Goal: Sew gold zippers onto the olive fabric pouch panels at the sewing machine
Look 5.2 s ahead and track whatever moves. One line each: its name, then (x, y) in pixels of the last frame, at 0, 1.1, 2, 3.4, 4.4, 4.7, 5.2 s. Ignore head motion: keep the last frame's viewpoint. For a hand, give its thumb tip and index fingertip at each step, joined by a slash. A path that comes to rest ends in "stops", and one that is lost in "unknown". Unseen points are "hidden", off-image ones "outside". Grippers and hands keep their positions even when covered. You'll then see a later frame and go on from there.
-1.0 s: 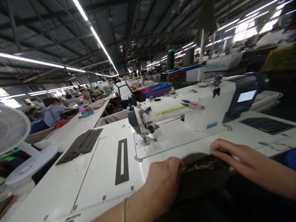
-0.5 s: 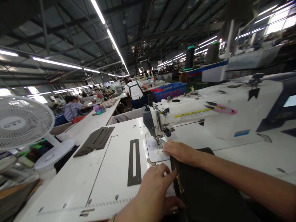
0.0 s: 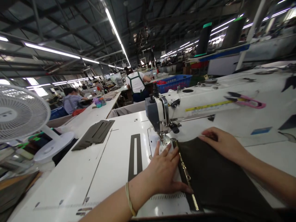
olive fabric pouch panel with gold zipper: (213, 179) (209, 172) (213, 167) (201, 178) (204, 183) (199, 166) (201, 164)
olive slotted zipper facing strip: (136, 157) (136, 157) (136, 157) (146, 183) (178, 183) (174, 171) (171, 169)
left hand: (199, 198)/(184, 151) (193, 195)/(176, 146) (185, 189)/(174, 147) (142, 205)/(146, 179) (169, 163)/(173, 158) (168, 159)/(170, 156) (162, 157)/(168, 153)
right hand: (199, 135)/(201, 135) (239, 162)/(214, 150) (181, 156)/(174, 142) (183, 167)/(172, 155) (184, 168)/(171, 153) (183, 166)/(170, 151) (173, 167)/(168, 150)

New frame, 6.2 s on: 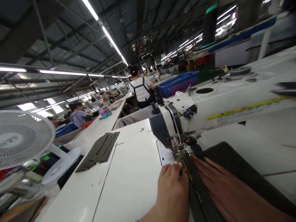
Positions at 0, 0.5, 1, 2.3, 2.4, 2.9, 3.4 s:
olive fabric pouch panel with gold zipper: (229, 182) (217, 166) (228, 173) (220, 174) (223, 173) (224, 173) (227, 172)
olive slotted zipper facing strip: (197, 190) (191, 179) (193, 185) (195, 186) (197, 188) (196, 187) (193, 182)
left hand: (184, 172)/(188, 172) (181, 167)/(184, 167) (177, 171)/(185, 165) (182, 171)/(185, 168) (183, 172)/(185, 169) (181, 171)/(185, 166) (179, 167)/(183, 167)
right hand: (207, 187)/(185, 167) (202, 180)/(182, 165) (188, 173)/(179, 156) (203, 186)/(184, 167) (202, 186)/(183, 167) (203, 181)/(181, 161) (198, 177)/(180, 160)

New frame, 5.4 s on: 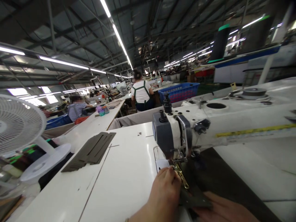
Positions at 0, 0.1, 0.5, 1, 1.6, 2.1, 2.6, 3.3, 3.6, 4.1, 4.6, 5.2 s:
olive fabric pouch panel with gold zipper: (213, 179) (214, 175) (211, 180) (207, 182) (215, 185) (215, 185) (214, 185) (220, 180) (215, 168) (212, 167) (208, 162) (206, 160)
olive slotted zipper facing strip: (187, 179) (186, 176) (186, 176) (187, 182) (191, 183) (191, 184) (190, 182) (187, 179) (185, 172) (183, 170) (181, 167) (180, 166)
left hand: (182, 185)/(184, 181) (183, 190)/(186, 184) (188, 203)/(187, 186) (183, 205)/(184, 186) (182, 202)/(186, 188) (183, 202)/(187, 184) (183, 204)/(186, 187) (183, 194)/(188, 195) (180, 183)/(183, 184) (178, 187)/(182, 187) (178, 175)/(178, 178) (178, 174)/(178, 173)

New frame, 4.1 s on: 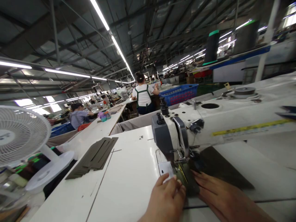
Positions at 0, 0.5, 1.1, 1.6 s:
olive fabric pouch panel with gold zipper: (213, 168) (209, 163) (207, 161) (207, 160)
left hand: (181, 191)/(185, 190) (180, 178)/(181, 182) (181, 178)/(180, 177) (179, 177)/(180, 178)
right hand: (206, 193)/(187, 186) (196, 178)/(182, 177) (191, 175)/(180, 171) (191, 173)/(183, 173)

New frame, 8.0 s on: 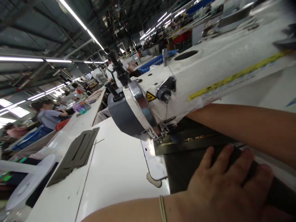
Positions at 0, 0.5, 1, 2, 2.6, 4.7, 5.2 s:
olive fabric pouch panel with gold zipper: (199, 160) (198, 158) (207, 168) (208, 175) (205, 169) (195, 220) (226, 188)
olive slotted zipper facing strip: (194, 141) (187, 138) (191, 142) (194, 135) (193, 132) hidden (173, 175)
left hand: (290, 218)/(268, 168) (287, 201)/(266, 158) (161, 164)/(164, 160) (159, 155)/(162, 154) (160, 150)/(161, 152) (180, 172)/(184, 168) (174, 206)/(180, 210)

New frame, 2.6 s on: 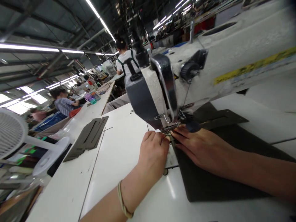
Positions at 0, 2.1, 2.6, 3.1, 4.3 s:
olive fabric pouch panel with gold zipper: (217, 163) (205, 205) (247, 180) (230, 172) (231, 182)
olive slotted zipper facing strip: (208, 125) hidden (183, 162) (193, 174) (194, 180)
left hand: (168, 141)/(168, 143) (192, 160)/(197, 158) (182, 190)/(188, 196) (174, 164)/(179, 162) (173, 165)/(176, 164)
right hand: (178, 142)/(171, 136) outside/(207, 214) unknown

